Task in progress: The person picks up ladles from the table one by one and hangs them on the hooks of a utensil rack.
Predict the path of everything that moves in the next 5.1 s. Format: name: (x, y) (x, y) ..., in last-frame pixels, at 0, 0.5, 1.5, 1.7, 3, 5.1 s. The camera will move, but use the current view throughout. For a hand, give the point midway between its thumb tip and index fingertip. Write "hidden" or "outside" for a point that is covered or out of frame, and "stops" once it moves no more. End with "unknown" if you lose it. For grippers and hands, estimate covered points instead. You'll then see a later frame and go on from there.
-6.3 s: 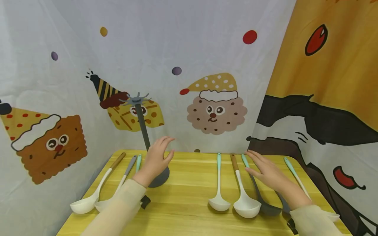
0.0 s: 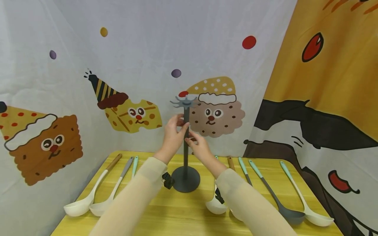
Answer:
dark grey utensil rack: (186, 146) (192, 147) (200, 148) stops
left hand: (188, 119) (195, 119) (205, 121) (205, 121) (173, 139) unknown
right hand: (186, 134) (193, 135) (202, 136) (201, 137) (214, 123) (201, 105)

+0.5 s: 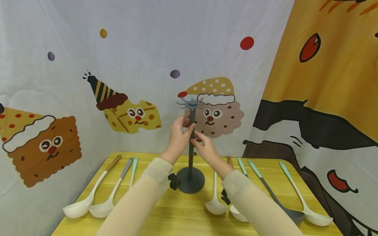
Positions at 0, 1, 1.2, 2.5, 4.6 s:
dark grey utensil rack: (191, 147) (199, 148) stops
left hand: (194, 120) (203, 122) (203, 121) (173, 140) unknown
right hand: (192, 135) (201, 136) (200, 137) (213, 123) (199, 105)

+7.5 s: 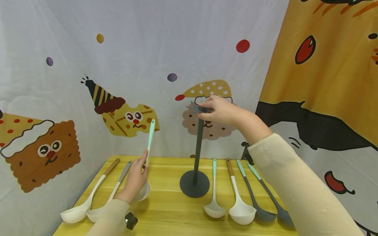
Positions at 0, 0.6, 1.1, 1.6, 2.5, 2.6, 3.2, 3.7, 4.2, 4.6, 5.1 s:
white ladle with mint handle: (147, 159) (154, 152) (160, 147) (164, 146) (171, 144) (171, 144) (174, 143) (177, 145) (180, 145) (181, 145) (183, 145)
left hand: (148, 159) (155, 153) (160, 150) (165, 150) (171, 149) (171, 149) (174, 150) (177, 152) (180, 152) (182, 152) (183, 153)

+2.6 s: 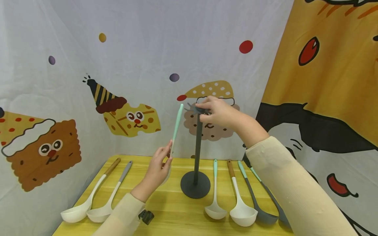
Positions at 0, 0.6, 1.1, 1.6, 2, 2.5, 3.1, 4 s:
white ladle with mint handle: (172, 144) (176, 144) (179, 145) (181, 146) (183, 146) (185, 145) (188, 143) (188, 143)
left hand: (173, 150) (176, 150) (179, 152) (182, 153) (184, 153) (185, 154) (183, 155) (173, 157)

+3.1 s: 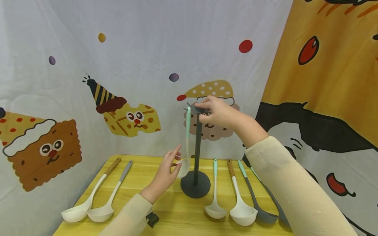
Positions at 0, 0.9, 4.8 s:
left hand: (182, 155) (172, 157) (118, 185)

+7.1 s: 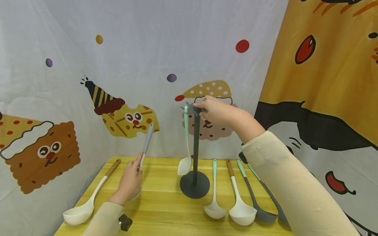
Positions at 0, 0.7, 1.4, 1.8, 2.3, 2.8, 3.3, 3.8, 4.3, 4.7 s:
white ladle with grey handle: (142, 161) (152, 154) (159, 152) (160, 152) (164, 150) (168, 148) (171, 148) (173, 147) stops
left hand: (142, 161) (153, 156) (159, 155) (161, 155) (164, 154) (167, 154) (170, 153) (173, 153) stops

